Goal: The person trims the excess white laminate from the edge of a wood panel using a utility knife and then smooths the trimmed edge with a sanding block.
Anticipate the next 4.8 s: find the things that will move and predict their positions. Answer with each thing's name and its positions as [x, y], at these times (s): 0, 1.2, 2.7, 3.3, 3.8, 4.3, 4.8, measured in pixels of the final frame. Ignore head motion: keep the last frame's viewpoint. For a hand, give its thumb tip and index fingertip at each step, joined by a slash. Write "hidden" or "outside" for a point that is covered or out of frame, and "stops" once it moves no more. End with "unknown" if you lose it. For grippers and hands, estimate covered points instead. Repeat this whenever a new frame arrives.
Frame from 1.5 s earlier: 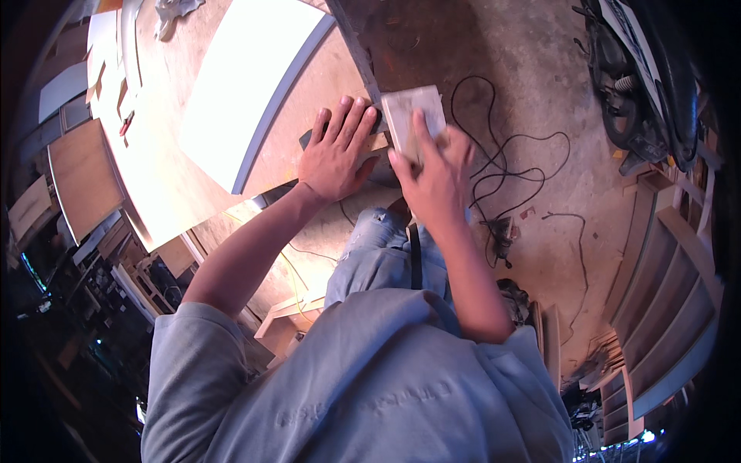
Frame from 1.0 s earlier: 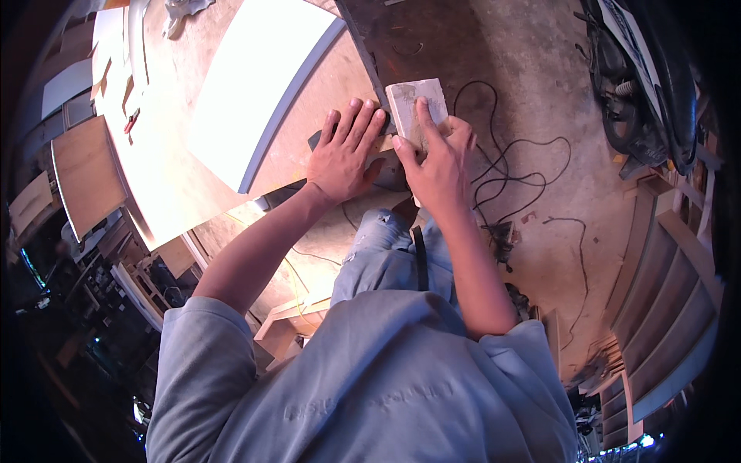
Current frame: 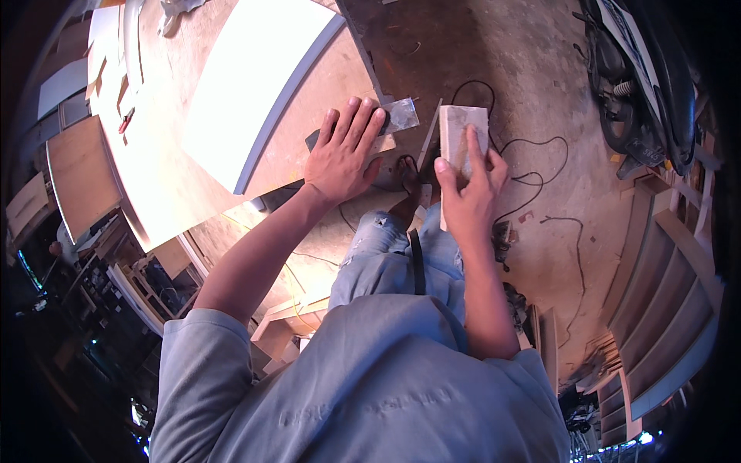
wooden sanding block with red sandpaper: [463, 156] [434, 149] [426, 138] [453, 161] [427, 140] [439, 153] [422, 138]
right hand: [439, 166]/[472, 132] [405, 153]/[435, 117] [396, 155]/[430, 119] [423, 182]/[458, 148] [400, 162]/[428, 124] [467, 149]/[436, 138] [454, 117]/[417, 112]

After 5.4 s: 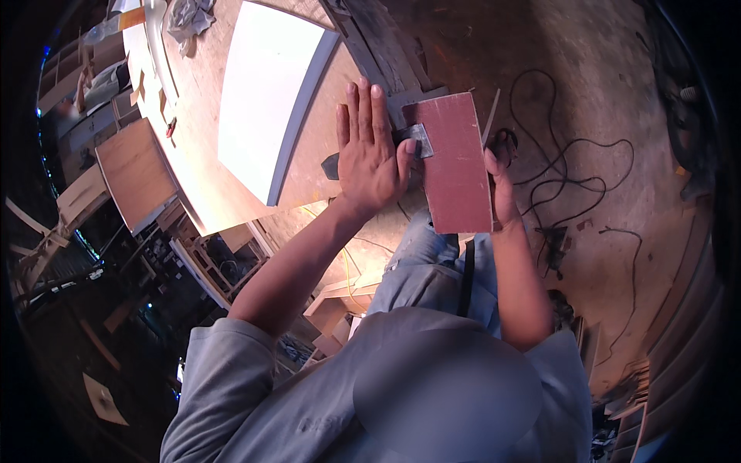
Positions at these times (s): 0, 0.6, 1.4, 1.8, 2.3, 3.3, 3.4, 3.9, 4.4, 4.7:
wooden sanding block with red sandpaper: [454, 164] [459, 163] [456, 150] [450, 137] [464, 163] [456, 150] [457, 162] [453, 150] [518, 164] [455, 157]
right hand: [490, 136]/[447, 128] [494, 138]/[453, 130] [494, 125]/[454, 116] [493, 122]/[448, 115] [441, 184]/[466, 140] [428, 178]/[456, 135] [431, 186]/[456, 144] [426, 171]/[454, 127] [487, 171]/[531, 138] [427, 183]/[456, 142]

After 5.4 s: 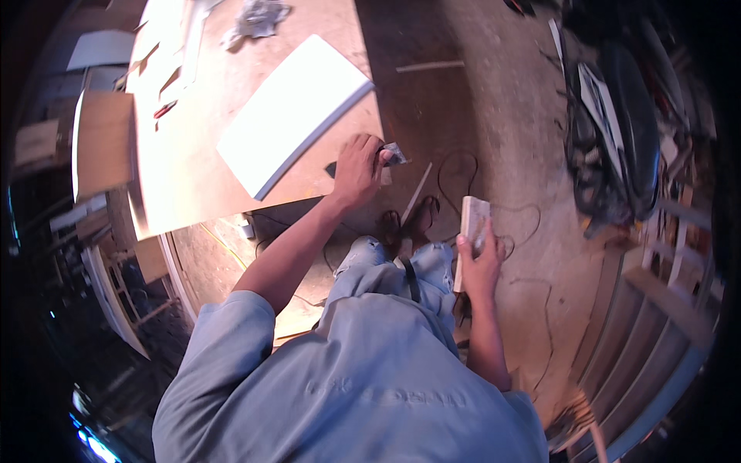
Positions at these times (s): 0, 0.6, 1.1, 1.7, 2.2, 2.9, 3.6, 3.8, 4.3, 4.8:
wooden sanding block with red sandpaper: [472, 235] [240, 174] [182, 193] stops
flat slotted steel blade: [367, 161] [194, 264] [175, 249] [194, 221] [210, 241] [222, 241] [224, 239] [237, 223] [372, 101] [379, 64]
left hand: [387, 151]/[379, 151] [179, 255]/[183, 255] [156, 252]/[163, 254] [142, 243]/[159, 241] [142, 215]/[156, 218] [165, 223]/[176, 227] [184, 245]/[192, 249] [160, 248]/[169, 251] [243, 205]/[228, 197] [260, 170]/[247, 176]
right hand: [455, 241]/[487, 220] [237, 199]/[218, 170] [185, 249]/[193, 249] [192, 230]/[204, 231] [208, 244]/[222, 245] [223, 250]/[238, 250] [224, 244]/[238, 246] [237, 231]/[251, 236] [353, 134]/[366, 128] [376, 86]/[385, 84]

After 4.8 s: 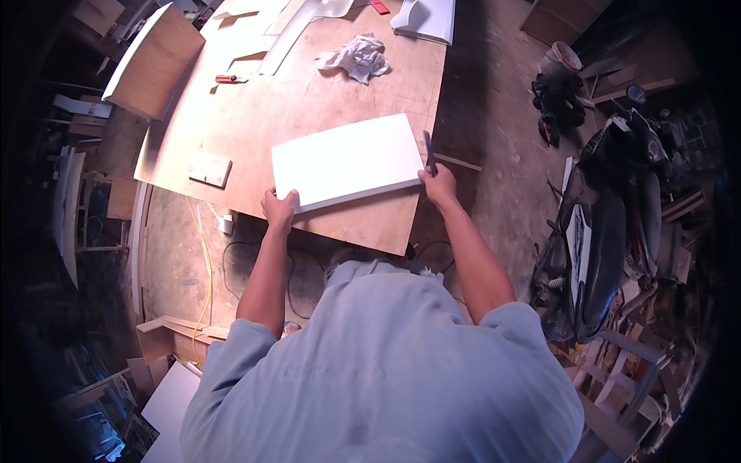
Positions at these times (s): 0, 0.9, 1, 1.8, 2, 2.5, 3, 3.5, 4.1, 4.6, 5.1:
flat slotted steel blade: [431, 156] [457, 174] [461, 170] [495, 164] [498, 170] [499, 161] [475, 183] [482, 209] [452, 202] [456, 198] [457, 198]
white laminated wood panel: [347, 162] [366, 182] [366, 189] [386, 194] [388, 191] [380, 185] [358, 170] [368, 173] [371, 169] stops
left hand: [292, 191]/[276, 189] [297, 174]/[290, 173] [298, 178]/[292, 180] [295, 186]/[295, 180] [296, 187]/[296, 177] [295, 186]/[291, 174] [287, 179]/[262, 162] [435, 180]/[456, 171] [434, 179]/[445, 171] [426, 181]/[450, 173] [430, 184]/[453, 174]
right hand: [421, 173]/[427, 173] [435, 184]/[438, 180] [435, 186]/[437, 178] [480, 157]/[472, 156] [483, 160]/[472, 160] [479, 156]/[470, 151] [455, 174]/[451, 165] [470, 210]/[478, 197] [448, 213]/[460, 179] [451, 209]/[463, 176] [454, 206]/[461, 180]

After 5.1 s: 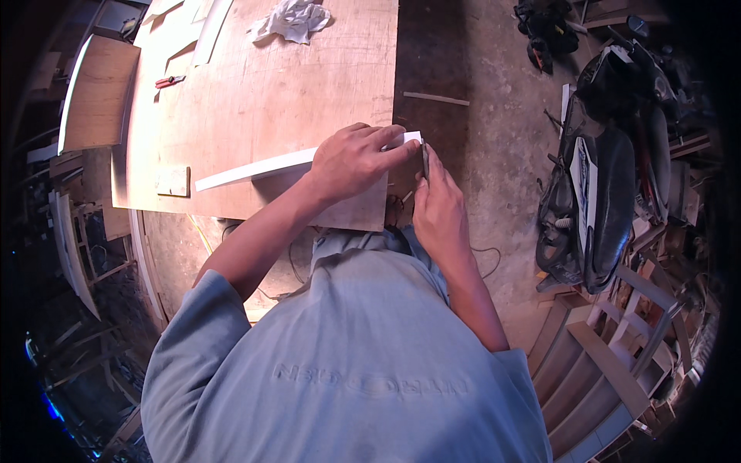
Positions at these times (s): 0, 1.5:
flat slotted steel blade: [426, 169] [463, 219]
white laminated wood panel: [307, 160] [309, 175]
left hand: [389, 157]/[416, 140] [398, 171]/[412, 139]
right hand: [423, 180]/[428, 144] [447, 203]/[446, 181]

